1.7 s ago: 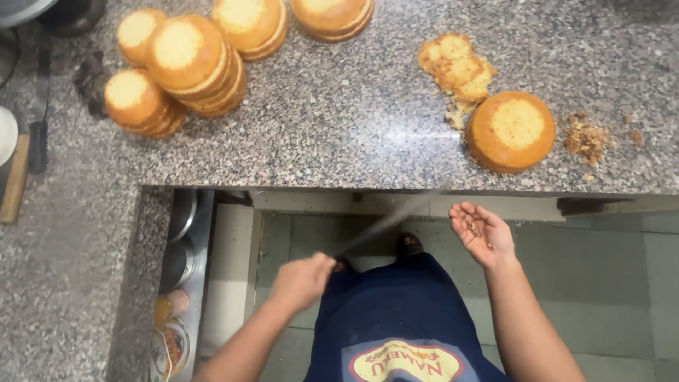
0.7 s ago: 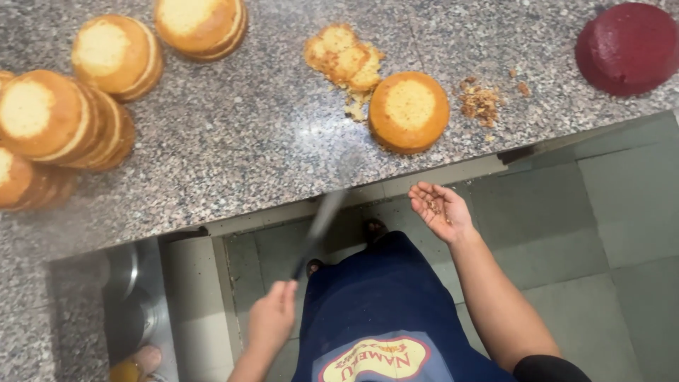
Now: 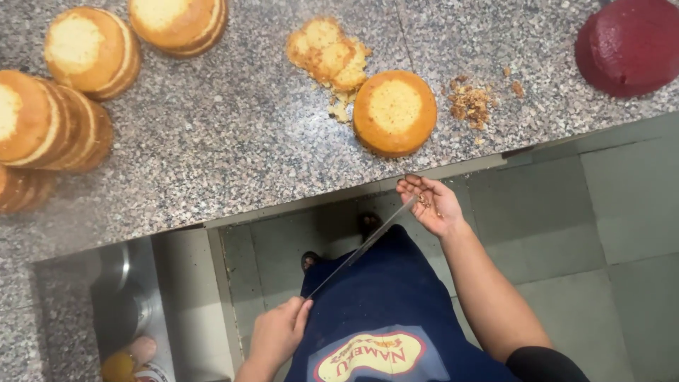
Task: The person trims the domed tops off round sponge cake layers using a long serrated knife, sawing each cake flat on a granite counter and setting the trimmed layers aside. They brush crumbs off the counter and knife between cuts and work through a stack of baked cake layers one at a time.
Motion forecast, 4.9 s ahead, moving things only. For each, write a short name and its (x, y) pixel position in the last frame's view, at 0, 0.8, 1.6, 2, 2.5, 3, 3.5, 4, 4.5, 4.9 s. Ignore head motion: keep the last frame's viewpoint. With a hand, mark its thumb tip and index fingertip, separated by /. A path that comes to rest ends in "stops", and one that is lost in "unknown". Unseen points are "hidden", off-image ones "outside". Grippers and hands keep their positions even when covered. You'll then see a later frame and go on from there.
long serrated knife: (354, 256) (470, 188) (463, 148) (401, 171) (408, 159) (365, 135) (287, 127) (313, 164) (318, 167) (369, 141)
left hand: (306, 302)/(300, 306) (402, 239)/(419, 215) (426, 200)/(438, 173) (369, 217)/(368, 208) (323, 221)/(317, 219) (304, 205)/(300, 206) (271, 194)/(272, 194) (289, 201)/(284, 201) (297, 204)/(292, 204) (301, 205)/(299, 206)
right hand: (427, 178)/(410, 178) (592, 10)/(576, 14) (631, 68)/(599, 53) (526, 129)/(459, 95) (381, 130)/(316, 122) (376, 142)/(311, 145) (378, 162)/(314, 151) (365, 190)/(315, 156) (377, 195)/(322, 162) (386, 184)/(321, 164)

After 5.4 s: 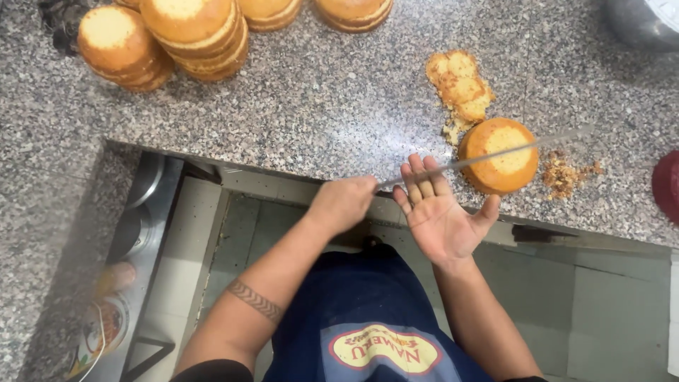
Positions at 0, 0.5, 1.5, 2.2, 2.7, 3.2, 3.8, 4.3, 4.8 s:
long serrated knife: (467, 162) (498, 240) (492, 223) (462, 213) (282, 105) (268, 228) (302, 230) (402, 220) (276, 214)
left hand: (372, 193)/(369, 192) (399, 228)/(395, 226) (374, 196)/(370, 191) (392, 203)/(391, 198) (291, 170)/(298, 187) (268, 275)/(274, 292) (274, 278)/(261, 295) (353, 258)/(337, 266) (269, 268)/(262, 282)
right hand: (499, 199)/(426, 158) (514, 178)/(445, 142) (456, 179)/(409, 243) (418, 191)/(420, 267) (365, 257)/(341, 270) (385, 245)/(386, 246) (345, 186)/(331, 192) (516, 149)/(520, 141) (576, 204)/(559, 223)

